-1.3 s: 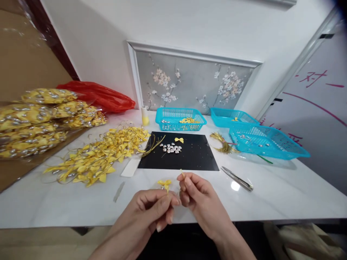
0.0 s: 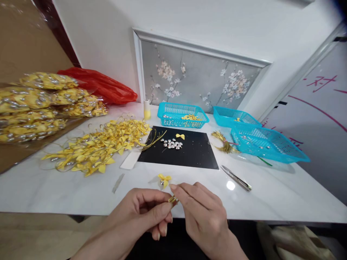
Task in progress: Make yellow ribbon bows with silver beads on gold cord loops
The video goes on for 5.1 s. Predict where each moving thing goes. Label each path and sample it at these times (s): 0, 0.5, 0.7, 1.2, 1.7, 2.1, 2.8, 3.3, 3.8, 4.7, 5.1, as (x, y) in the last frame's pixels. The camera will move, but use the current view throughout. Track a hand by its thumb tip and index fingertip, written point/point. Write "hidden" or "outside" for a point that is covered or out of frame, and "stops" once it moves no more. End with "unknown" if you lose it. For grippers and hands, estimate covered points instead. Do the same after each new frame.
left hand: (179, 205)/(175, 217) (179, 206)/(174, 212) (177, 206)/(174, 212) (179, 203)/(171, 213) (179, 203)/(172, 215) (175, 201)/(168, 214) (177, 201)/(173, 193) (172, 196)/(172, 213) (173, 193)/(176, 204) (166, 183)/(169, 191) (167, 172)/(169, 173)
right hand: (185, 195)/(169, 187) (186, 195)/(170, 185) (185, 195)/(170, 185) (184, 197)/(171, 187) (183, 196)/(171, 185) (181, 198)/(166, 190) (182, 196)/(172, 206) (181, 197)/(174, 205) (181, 195)/(174, 205) (182, 192)/(175, 202) (186, 189)/(183, 199)

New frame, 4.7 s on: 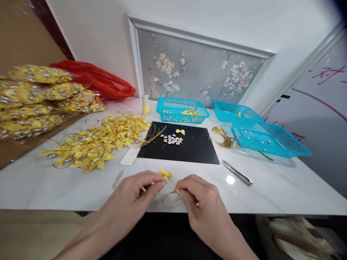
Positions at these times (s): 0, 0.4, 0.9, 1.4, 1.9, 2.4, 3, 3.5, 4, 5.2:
yellow ribbon bow with silver bead: (166, 175) (165, 178) (168, 179) (163, 216) (193, 230) (180, 196) (172, 186) (174, 186) stops
gold cord: (172, 200) (177, 194) (161, 204) (172, 221) (174, 189) (206, 143) (171, 213) (175, 204) (180, 202) (175, 204)
left hand: (166, 179)/(169, 186) (167, 168)/(169, 168) (167, 170)/(169, 170) (171, 185)/(174, 188) (181, 178)/(184, 194) (190, 195)/(194, 191) (179, 185)/(177, 178) (177, 187)/(179, 188) (174, 186)/(178, 181) (177, 187)/(181, 187)
right hand: (182, 188)/(175, 198) (186, 184)/(183, 194) (181, 195)/(167, 207) (178, 192)/(171, 204) (179, 173)/(175, 182) (207, 129)/(203, 137) (184, 197)/(176, 209) (188, 189)/(176, 193) (189, 189)/(178, 194) (185, 191)/(176, 188)

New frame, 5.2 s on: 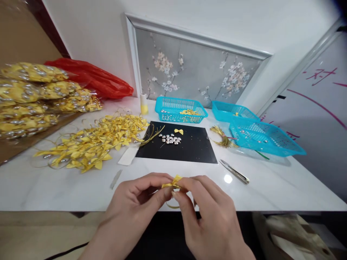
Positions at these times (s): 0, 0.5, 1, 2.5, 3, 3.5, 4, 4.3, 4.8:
yellow ribbon bow with silver bead: (172, 183) (170, 178) (169, 181) (171, 187) (170, 190) (171, 189) (173, 194) (169, 186) (168, 189)
gold cord: (173, 203) (168, 200) (162, 196) (172, 202) (171, 204) (172, 204) (175, 207) (171, 206) (168, 205)
sewing needle with thread: hidden hidden (156, 223) (178, 187) (177, 190) (182, 189) (187, 187) (190, 186) hidden
left hand: (175, 186)/(179, 187) (170, 186)/(168, 179) (170, 185)/(167, 187) (167, 192)/(165, 184) (170, 196)/(166, 191) (171, 194)/(166, 191) (173, 197)/(170, 194) (173, 188)/(169, 189) (171, 191)/(172, 201)
right hand: (183, 190)/(174, 188) (194, 189)/(175, 158) (172, 203)/(157, 214) (190, 188)/(178, 192) (191, 189)/(176, 194) (194, 189)/(177, 191) (197, 190)/(178, 196) (201, 190)/(190, 188) (178, 191)/(171, 192)

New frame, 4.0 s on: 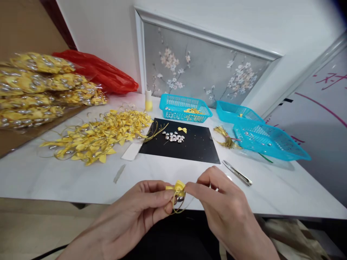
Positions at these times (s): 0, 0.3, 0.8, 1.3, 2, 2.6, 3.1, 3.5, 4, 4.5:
yellow ribbon bow with silver bead: (178, 190) (174, 182) (173, 185) (174, 189) (174, 188) (173, 189) (172, 189) (171, 188) (175, 183) (173, 180)
gold cord: (179, 203) (176, 201) (173, 201) (176, 204) (176, 204) (176, 204) (176, 203) (176, 203) (175, 199) (173, 195)
sewing needle with thread: (193, 184) (197, 183) hidden hidden hidden (180, 181) (179, 180) (179, 180) (189, 160) hidden
left hand: (178, 193)/(174, 190) (179, 184)/(174, 185) (177, 187)/(178, 197) (178, 191)/(176, 197) (178, 189)/(179, 198) (179, 191)/(178, 199) (177, 188)/(177, 195) (177, 191)/(179, 193) (179, 188)/(176, 189) (174, 186)/(169, 182)
right hand: (202, 187)/(183, 192) (207, 187)/(197, 185) (183, 187)/(177, 188) (187, 189)/(176, 196) (185, 189)/(177, 196) (184, 188)/(174, 193) (184, 188)/(175, 194) (183, 187)/(177, 199) (201, 174)/(186, 169) (158, 226)/(130, 219)

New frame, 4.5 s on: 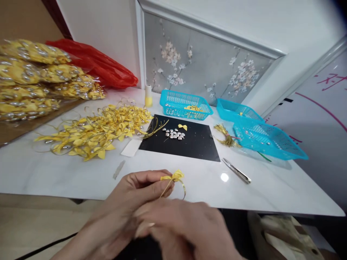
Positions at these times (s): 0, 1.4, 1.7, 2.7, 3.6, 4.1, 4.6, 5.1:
yellow ribbon bow with silver bead: (174, 177) (174, 178) (173, 178) (172, 183) (172, 180) (172, 177) (175, 180) (176, 186)
gold cord: (175, 192) (174, 193) (175, 192) (175, 198) (166, 198) (168, 197) (171, 197) (168, 200)
sewing needle with thread: hidden (183, 180) (186, 185) (180, 170) (180, 179) (179, 185) (181, 184) hidden
left hand: (176, 183)/(170, 179) (176, 186)/(170, 181) (175, 183)/(169, 186) (176, 187)/(178, 184) (176, 187)/(169, 181) (175, 181)/(169, 177) (177, 188)/(167, 180) (173, 190)/(166, 183)
right hand: (160, 223)/(131, 217) (195, 185)/(181, 184) (199, 187)/(186, 189) (187, 183)/(175, 188) (191, 192)/(177, 181) (189, 200)/(177, 203) (195, 194)/(180, 186) (200, 191)/(180, 189)

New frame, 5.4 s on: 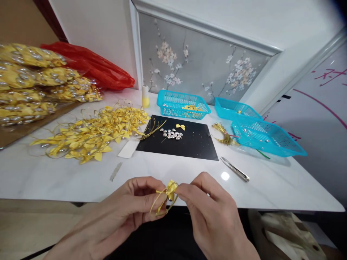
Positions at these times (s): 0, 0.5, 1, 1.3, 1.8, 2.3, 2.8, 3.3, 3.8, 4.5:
yellow ribbon bow with silver bead: (170, 191) (169, 194) (168, 196) (167, 195) (168, 195) (166, 193) (160, 184) (157, 182) (152, 178) (158, 185)
gold cord: (162, 204) (159, 207) (159, 211) (159, 210) (160, 211) (154, 215) (160, 210) (160, 191) (160, 188) (161, 205)
left hand: (167, 198)/(162, 190) (168, 200)/(163, 195) (168, 205)/(162, 198) (167, 205)/(162, 198) (169, 206)/(166, 201) (169, 199)/(161, 192) (158, 188)/(159, 189) (148, 187)/(152, 187) (145, 190)/(155, 189) (153, 189)/(154, 189)
right hand: (191, 192)/(170, 190) (187, 192)/(167, 195) (187, 193)/(169, 199) (182, 194)/(168, 200) (181, 196)/(174, 202) (186, 199)/(173, 202) (171, 197)/(158, 200) (158, 200)/(151, 207) (159, 203)/(157, 215) (168, 190)/(154, 192)

